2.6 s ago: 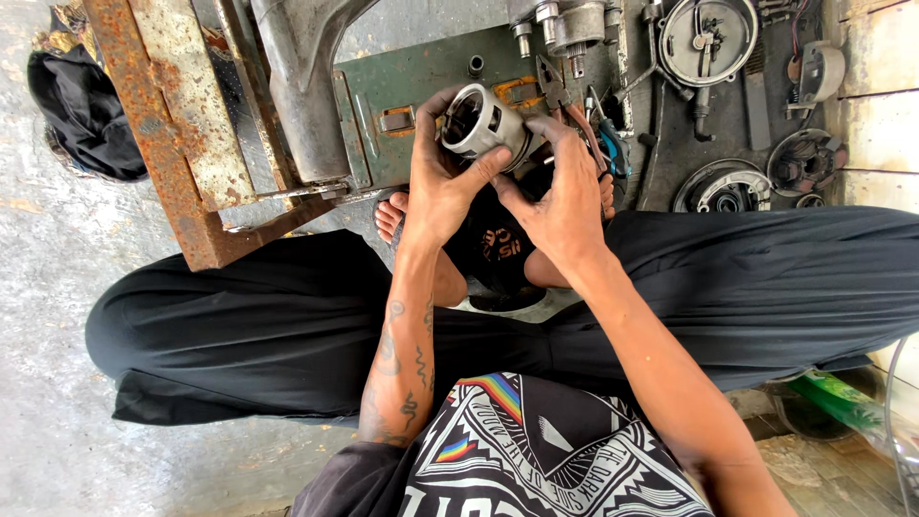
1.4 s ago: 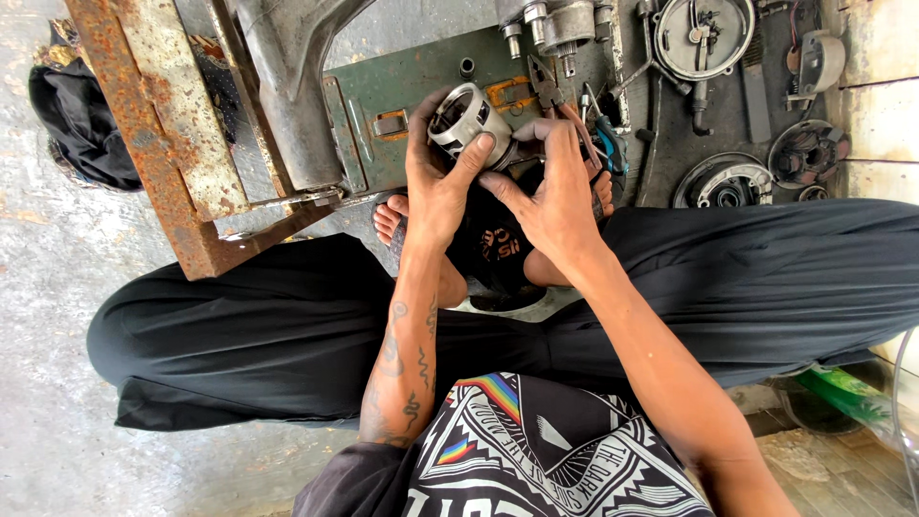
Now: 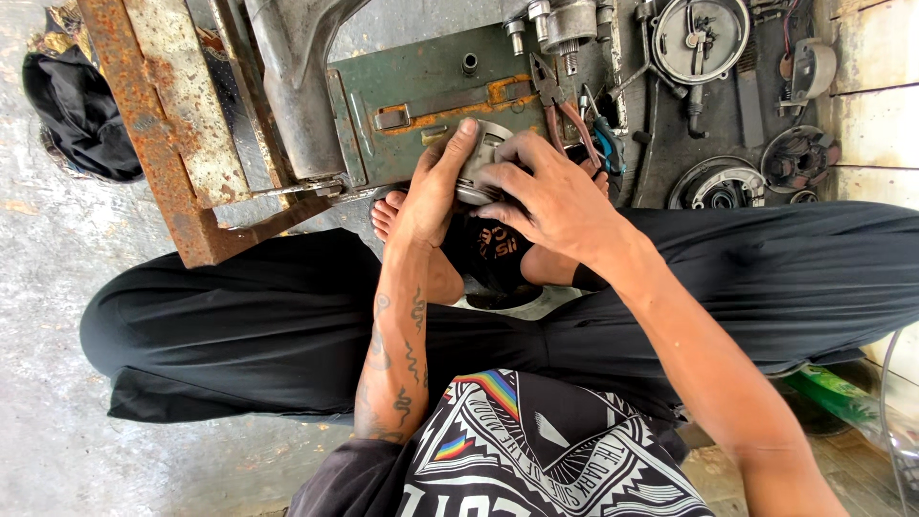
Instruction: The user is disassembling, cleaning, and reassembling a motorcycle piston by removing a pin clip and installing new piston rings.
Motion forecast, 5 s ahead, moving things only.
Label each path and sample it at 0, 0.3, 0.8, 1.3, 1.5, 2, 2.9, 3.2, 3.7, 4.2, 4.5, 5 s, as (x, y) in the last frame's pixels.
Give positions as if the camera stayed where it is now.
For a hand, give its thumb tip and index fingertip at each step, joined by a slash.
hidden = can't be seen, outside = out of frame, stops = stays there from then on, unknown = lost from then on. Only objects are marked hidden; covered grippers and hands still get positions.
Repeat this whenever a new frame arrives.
silver motorcycle piston: (482, 161) (481, 157) (475, 148) (460, 150) (459, 150) (477, 139) (491, 124) (493, 120) (514, 117) (494, 108) (495, 116) (484, 125)
left hand: (479, 117)/(491, 129) (475, 111)/(485, 128) (456, 109)/(471, 121) (431, 131)/(490, 91) (427, 132)/(486, 91) (447, 126)/(482, 87) (505, 147)/(493, 103) (487, 146)/(470, 94) (478, 131)/(513, 104) (468, 119)/(478, 83) (480, 134)/(469, 87) (494, 152)/(461, 104)
right hand: (481, 209)/(473, 174) (475, 205)/(480, 175) (470, 191)/(482, 173) (470, 200)/(489, 168) (472, 196)/(490, 176) (482, 185)/(502, 171) (485, 174)/(509, 165) (488, 173)/(513, 159) (490, 165)/(557, 98) (487, 159)/(526, 129) (503, 156)/(518, 141) (497, 172)/(523, 155)

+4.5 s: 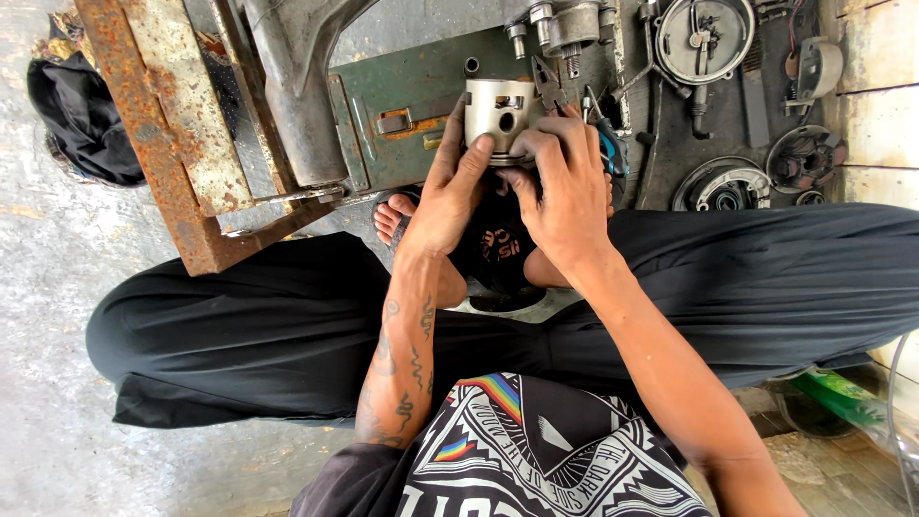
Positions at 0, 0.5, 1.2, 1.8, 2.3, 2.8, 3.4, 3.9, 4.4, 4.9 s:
silver motorcycle piston: (498, 122) (488, 131) (489, 136) (494, 144) (489, 140) (491, 135) (505, 174) (498, 137) (502, 153) (508, 165)
left hand: (484, 140)/(473, 92) (498, 159)/(464, 110) (461, 134)/(464, 108) (493, 137)/(483, 112) (506, 129)/(475, 116) (502, 142)/(473, 116) (502, 152)/(495, 145) (472, 123)/(487, 115) (483, 156)/(484, 108) (499, 164)/(503, 118)
right hand: (506, 162)/(521, 147) (501, 178)/(526, 161) (494, 186)/(519, 161) (503, 188)/(491, 159) (497, 186)/(495, 170) (500, 175)/(499, 150) (497, 219)/(499, 168) (506, 191)/(503, 164) (510, 200)/(495, 156) (512, 216)/(517, 172)

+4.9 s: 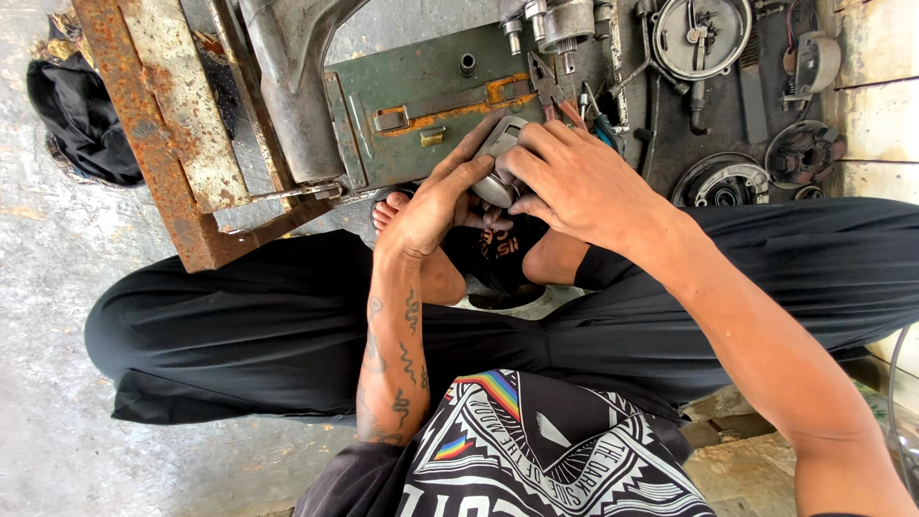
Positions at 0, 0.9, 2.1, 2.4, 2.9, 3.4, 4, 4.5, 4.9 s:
silver motorcycle piston: (503, 159) (482, 120) (467, 106) (463, 116) (459, 119) (460, 122) (466, 119) (469, 120) (466, 132)
left hand: (493, 158)/(498, 113) (462, 141)/(461, 80) (479, 140)/(454, 91) (484, 146)/(439, 98) (495, 132)/(442, 95) (492, 137)/(433, 103) (498, 132)/(436, 101) (496, 127)/(442, 98) (496, 118)/(447, 105)
right hand: (507, 210)/(512, 167) (506, 166)/(498, 125) (479, 172)/(513, 117) (474, 159)/(514, 118) (469, 161)/(509, 121) (478, 166)/(514, 127) (486, 169)/(519, 127) (478, 162)/(523, 141) (488, 177)/(510, 154)

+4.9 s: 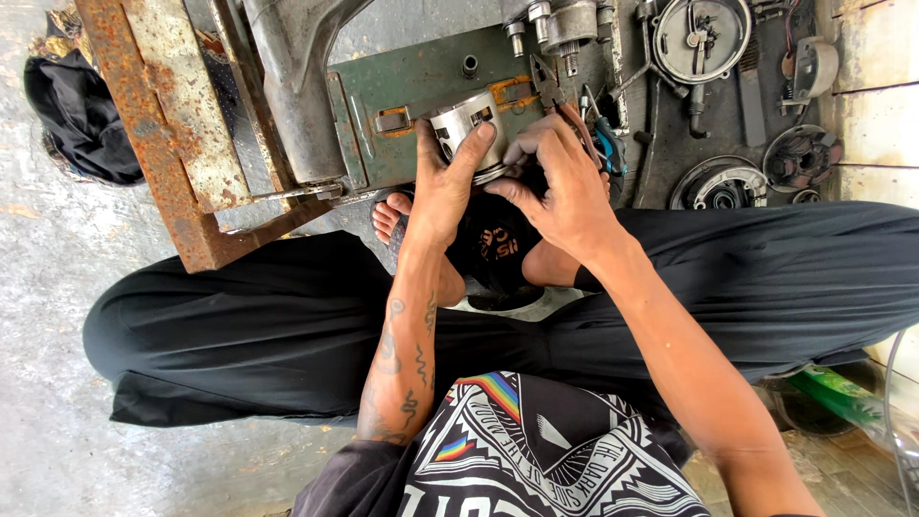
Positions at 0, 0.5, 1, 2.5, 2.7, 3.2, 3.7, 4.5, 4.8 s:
left hand: (498, 123)/(448, 108) (494, 127)/(463, 112) (455, 115)/(473, 117) (467, 124)/(484, 115) (458, 121)/(485, 117) (419, 121)/(498, 114) (418, 117)/(504, 116) (453, 117)/(483, 85) (457, 121)/(478, 84)
right hand: (489, 182)/(512, 158) (484, 186)/(505, 170) (489, 181)/(505, 164) (483, 185)/(508, 160) (478, 183)/(521, 145) (467, 191)/(517, 134) (477, 188)/(518, 157) (486, 185)/(508, 176) (491, 185)/(515, 169)

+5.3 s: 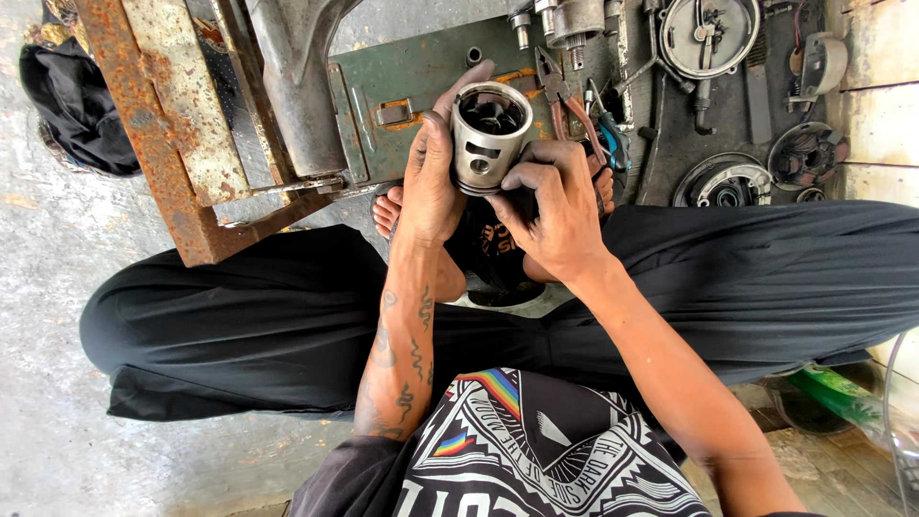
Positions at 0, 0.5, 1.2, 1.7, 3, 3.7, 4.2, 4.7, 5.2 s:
silver motorcycle piston: (488, 138) (478, 135) (484, 126) (487, 125) (496, 121) (471, 109) (466, 124) (476, 124) (473, 117)
left hand: (430, 121)/(485, 70) (413, 133)/(496, 80) (487, 145)/(479, 95) (496, 149)/(474, 94) (495, 138)/(482, 80) (484, 139)/(455, 77) (461, 145)/(447, 81) (466, 149)/(478, 85) (475, 143)/(461, 80)
right hand: (488, 190)/(512, 177) (477, 196)/(515, 151) (487, 190)/(520, 155) (485, 189)/(524, 159) (502, 175)/(515, 169) (494, 170)/(514, 139) (474, 185)/(509, 138) (473, 175)/(513, 129) (495, 179)/(524, 138)

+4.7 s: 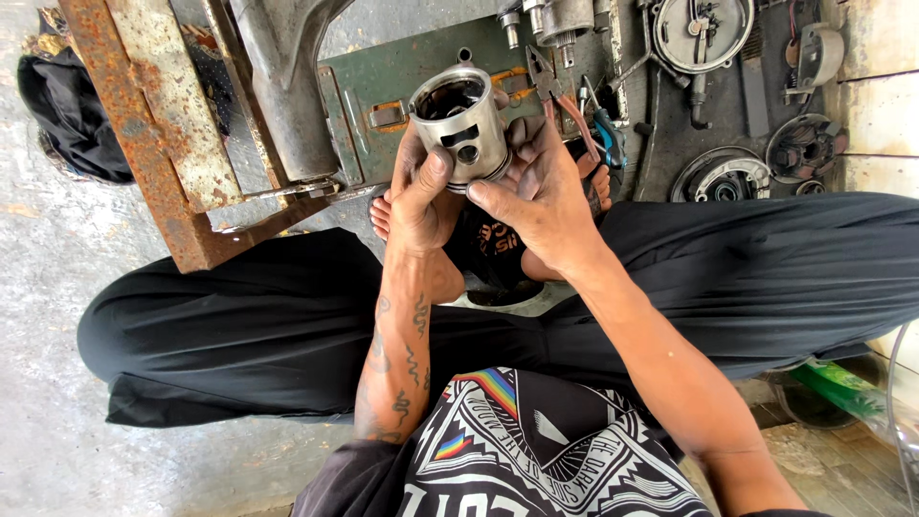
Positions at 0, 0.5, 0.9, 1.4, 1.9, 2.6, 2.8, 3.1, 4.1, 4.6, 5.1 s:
silver motorcycle piston: (459, 126) (458, 119) (462, 129) (463, 124) (462, 122) (467, 116) (478, 136) (491, 163) (491, 166) (515, 180) (503, 173)
left hand: (449, 152)/(462, 88) (459, 146)/(445, 83) (452, 132)/(461, 102) (423, 113)/(488, 99) (456, 127)/(461, 85) (454, 143)/(450, 72) (494, 160)/(462, 76) (524, 174)/(488, 120) (503, 177)/(474, 129) (541, 200)/(512, 162) (528, 174)/(500, 141)
right hand: (458, 177)/(497, 131) (482, 181)/(510, 139) (481, 178)/(500, 168) (483, 177)/(508, 151) (504, 158)/(496, 135) (526, 133)/(475, 125) (540, 123)/(478, 126) (512, 114)/(492, 127) (550, 95)/(506, 126) (566, 84)/(530, 131) (548, 96)/(534, 139)

